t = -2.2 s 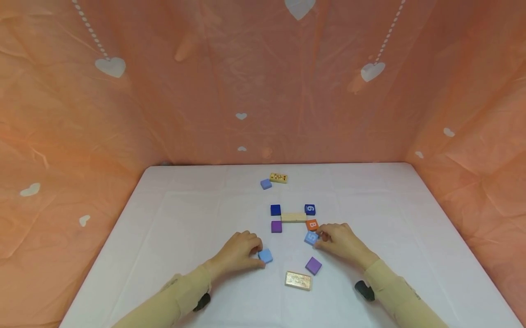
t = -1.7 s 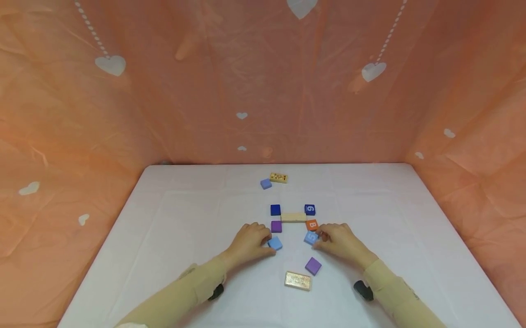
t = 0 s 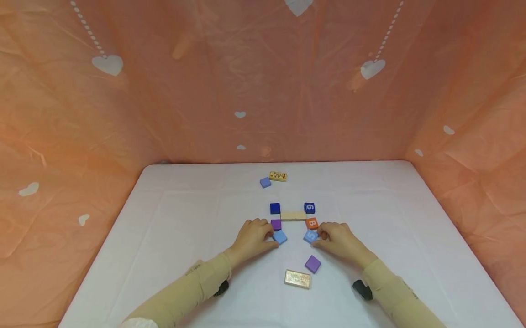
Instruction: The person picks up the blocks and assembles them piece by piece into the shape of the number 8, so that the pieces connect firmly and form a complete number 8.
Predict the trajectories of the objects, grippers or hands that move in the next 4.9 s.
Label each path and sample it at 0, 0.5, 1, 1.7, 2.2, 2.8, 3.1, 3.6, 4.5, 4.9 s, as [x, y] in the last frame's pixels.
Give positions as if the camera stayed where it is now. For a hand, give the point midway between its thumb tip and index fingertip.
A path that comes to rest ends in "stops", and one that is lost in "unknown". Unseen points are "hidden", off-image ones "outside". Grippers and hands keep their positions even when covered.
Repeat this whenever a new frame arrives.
purple square block: [312, 264] [312, 264] [312, 264] [312, 264] [313, 264] [313, 260] [318, 256] [326, 245] [335, 217] [332, 208]
right hand: [312, 242] [312, 243] [313, 243] [311, 256] [312, 265] [313, 264] [317, 260] [326, 247] [334, 217] [331, 209]

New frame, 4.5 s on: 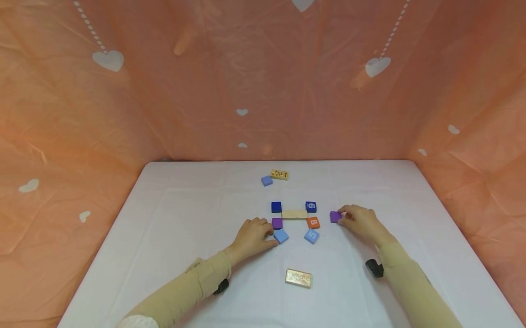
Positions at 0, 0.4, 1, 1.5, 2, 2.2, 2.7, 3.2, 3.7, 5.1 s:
purple square block: [336, 217] [333, 207] [321, 194] [310, 193] [308, 195] stops
right hand: [335, 217] [333, 208] [320, 196] [309, 193] stops

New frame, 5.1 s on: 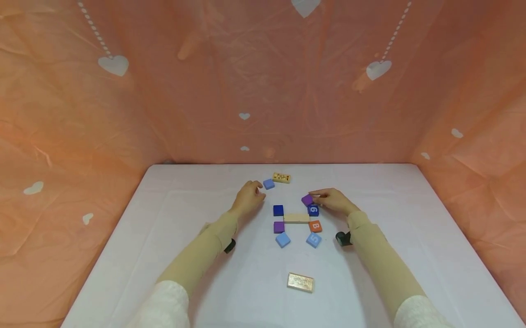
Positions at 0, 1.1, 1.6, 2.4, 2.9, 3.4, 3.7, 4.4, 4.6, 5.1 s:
periwinkle blue square block: [269, 184] [269, 183] [274, 190] [279, 194] [281, 195] [283, 198] stops
left hand: [260, 192] [264, 184] [268, 192] [272, 196] [274, 197] [275, 199] stops

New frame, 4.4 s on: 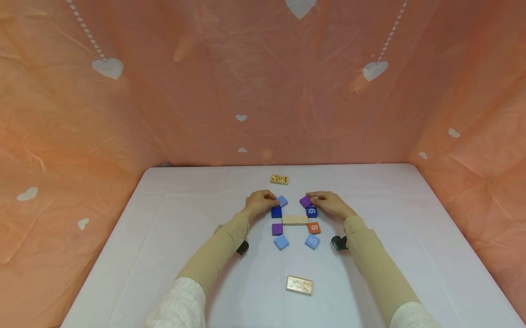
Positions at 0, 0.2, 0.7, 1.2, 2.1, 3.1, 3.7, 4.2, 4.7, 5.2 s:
wooden domino with dark printed picture: [279, 179] [279, 179] [279, 179] [279, 179] [279, 179] [288, 184] [291, 189] [292, 192] stops

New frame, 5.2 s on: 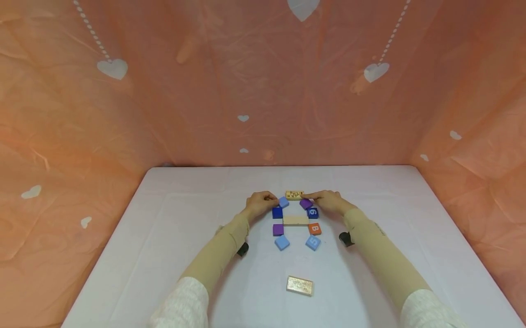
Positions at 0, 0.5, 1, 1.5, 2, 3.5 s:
pale wooden domino with faint print: [300, 285] [300, 285] [300, 285] [300, 285] [300, 285] [300, 259]
right hand: [307, 198] [304, 194] [305, 211] [303, 243] [303, 275] [301, 262]

